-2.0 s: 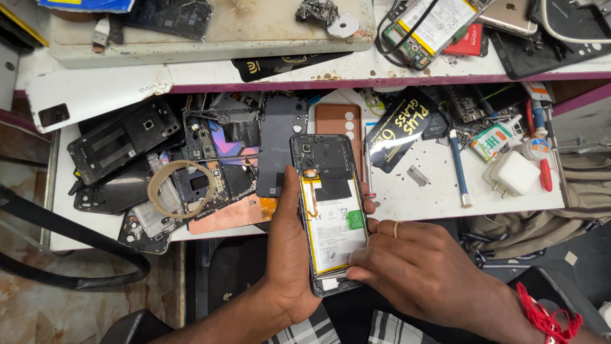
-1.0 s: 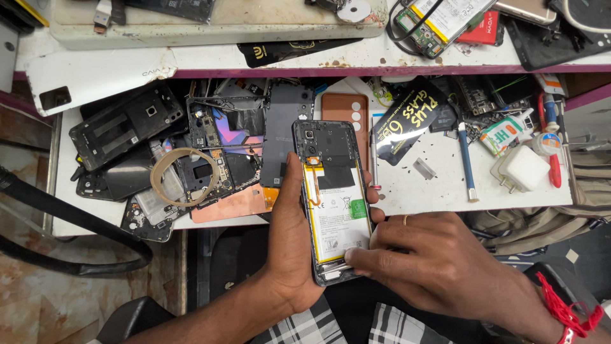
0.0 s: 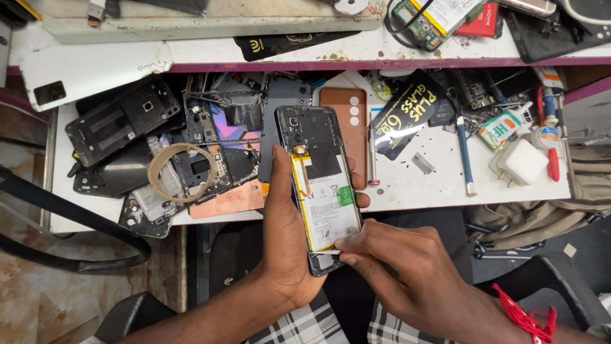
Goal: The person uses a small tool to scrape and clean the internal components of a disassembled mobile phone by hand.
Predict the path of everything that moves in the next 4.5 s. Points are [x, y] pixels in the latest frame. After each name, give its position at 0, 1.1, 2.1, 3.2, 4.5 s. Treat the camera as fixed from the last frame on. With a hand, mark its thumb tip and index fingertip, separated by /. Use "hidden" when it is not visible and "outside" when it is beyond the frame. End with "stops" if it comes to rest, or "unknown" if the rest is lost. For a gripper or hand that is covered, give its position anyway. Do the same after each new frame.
opened smartphone with exposed battery: [320, 189] [318, 191] [317, 188] [333, 192] [330, 188]
thin metal tweezers: [336, 252] [332, 245] [333, 260] [364, 253] [359, 253]
left hand: [268, 150]/[343, 164] [268, 152]/[342, 164] [263, 157]/[345, 163] [280, 155]/[363, 167] [279, 153]/[356, 163]
right hand: [349, 260]/[345, 249] [346, 256]/[341, 242] [355, 272]/[346, 253] [367, 270]/[333, 252] [361, 269]/[333, 248]

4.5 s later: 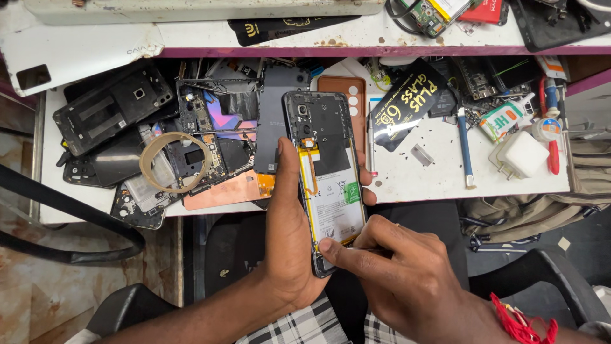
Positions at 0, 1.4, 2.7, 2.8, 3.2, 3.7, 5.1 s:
opened smartphone with exposed battery: [326, 183] [326, 188] [334, 191] [334, 191] [331, 195] [327, 190] [322, 186]
thin metal tweezers: [355, 248] [361, 244] hidden hidden [329, 254] hidden [336, 240]
left hand: [274, 146]/[352, 157] [274, 146]/[355, 163] [288, 150]/[363, 174] [289, 152]/[361, 174] [284, 156]/[355, 174] [276, 149]/[357, 168] [269, 149]/[349, 161]
right hand: [357, 264]/[328, 243] [354, 256]/[330, 239] [352, 269]/[330, 249] [352, 266]/[330, 248] [340, 261]/[330, 249] [343, 264]/[329, 246] [347, 250]/[336, 230]

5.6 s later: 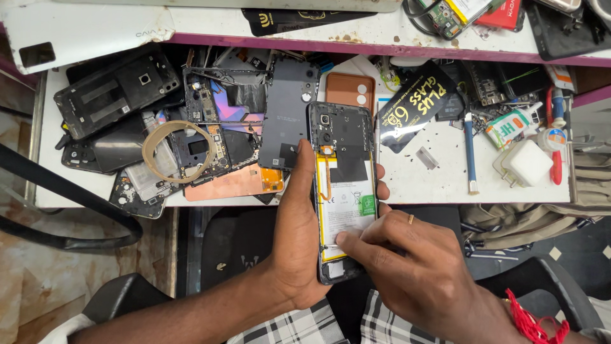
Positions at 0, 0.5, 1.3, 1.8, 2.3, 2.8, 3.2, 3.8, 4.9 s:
thin metal tweezers: [365, 240] [385, 241] [369, 220] [526, 76] [470, 129] [472, 138] [436, 159] [408, 187] [365, 225]
left hand: [295, 143]/[372, 168] [294, 141]/[374, 168] [321, 139]/[388, 178] [311, 137]/[378, 177] [315, 138]/[382, 178] [316, 139]/[379, 178] [315, 141]/[377, 180] [309, 137]/[370, 174] [298, 140]/[368, 170]
right hand: [368, 257]/[343, 235] [356, 251]/[348, 238] [381, 228]/[374, 219] [533, 85]/[530, 86] [469, 135]/[471, 131] [471, 143]/[460, 136] [441, 158]/[424, 149] [408, 184]/[396, 183] [363, 242]/[337, 225]

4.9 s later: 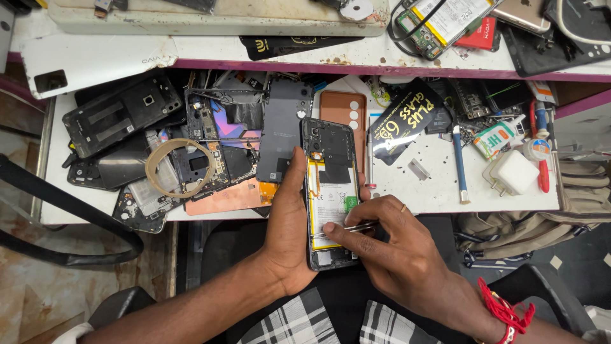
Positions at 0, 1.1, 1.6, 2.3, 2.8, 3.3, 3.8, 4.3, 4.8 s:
opened smartphone with exposed battery: [331, 194] [337, 193] [335, 193] [341, 195] [344, 197] [343, 198] [346, 197] [343, 197] [340, 198]
thin metal tweezers: [355, 227] [337, 232] [342, 229] [447, 135] [458, 133] [447, 137] [358, 232] [335, 247] [336, 243]
left hand: [290, 148]/[357, 175] [298, 150]/[361, 170] [295, 146]/[359, 169] [304, 143]/[376, 181] [306, 142]/[380, 182] [308, 145]/[378, 182] [309, 149]/[377, 178] [304, 147]/[375, 178] [300, 149]/[370, 178]
right hand: [354, 245]/[328, 228] [357, 245]/[335, 221] [362, 240]/[343, 219] [457, 131]/[456, 132] [451, 138]/[454, 134] [441, 146]/[434, 132] [371, 241]/[363, 227] [354, 255]/[346, 236] [353, 251]/[344, 233]

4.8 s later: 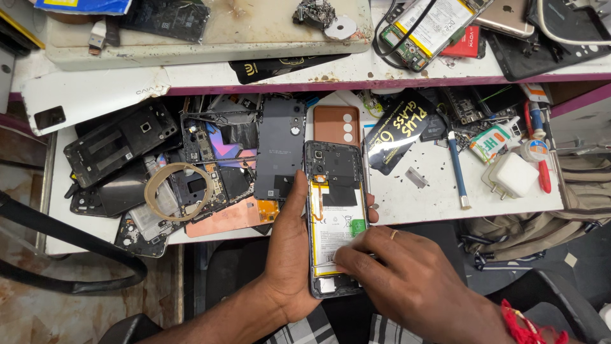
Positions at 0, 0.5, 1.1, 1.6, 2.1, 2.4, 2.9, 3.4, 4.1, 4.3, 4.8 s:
thin metal tweezers: [336, 267] [337, 263] [343, 258] [335, 256] [339, 257] [337, 261] [336, 263] [338, 259] [337, 261] [349, 263] [347, 267]
left hand: [293, 174]/[365, 198] [288, 171]/[359, 195] [286, 165]/[355, 192] [284, 166]/[353, 190] [292, 167]/[362, 191] [291, 171]/[360, 196] [288, 168]/[358, 194] [291, 173]/[362, 198] [290, 172]/[360, 194] [291, 172]/[366, 197] [296, 177]/[363, 197]
right hand: [353, 273]/[343, 256] [344, 282]/[342, 259] [346, 272]/[347, 250] [349, 264]/[346, 242] [352, 269]/[356, 246] [350, 272]/[359, 255] [349, 274]/[349, 256] [350, 267]/[353, 249] [348, 267]/[352, 251] [349, 278]/[356, 260] [351, 273]/[359, 257]

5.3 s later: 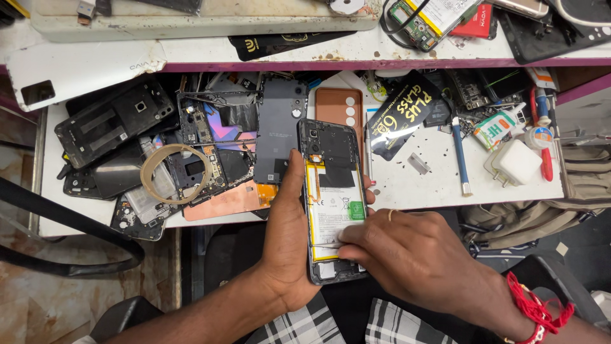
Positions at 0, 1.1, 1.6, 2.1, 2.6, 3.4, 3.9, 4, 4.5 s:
opened smartphone with exposed battery: [334, 201] [340, 203] [344, 206] [346, 205] [344, 204] [334, 200] [336, 201] [337, 202] [344, 200]
thin metal tweezers: [336, 246] [339, 245] [341, 242] [348, 236] [337, 242] [331, 239] [335, 235] [335, 236] [341, 217]
left hand: [287, 152]/[361, 179] [295, 154]/[366, 182] [300, 158]/[367, 182] [302, 152]/[371, 181] [300, 154]/[368, 180] [289, 153]/[360, 178] [290, 151]/[364, 180] [291, 156]/[366, 184] [302, 156]/[368, 172]
right hand: [346, 256]/[354, 238] [349, 249]/[365, 236] [352, 253]/[364, 238] [358, 251]/[364, 232] [365, 254]/[349, 233] [351, 251]/[348, 236] [345, 242]/[352, 229] [345, 246]/[351, 232] [361, 230]/[347, 208]

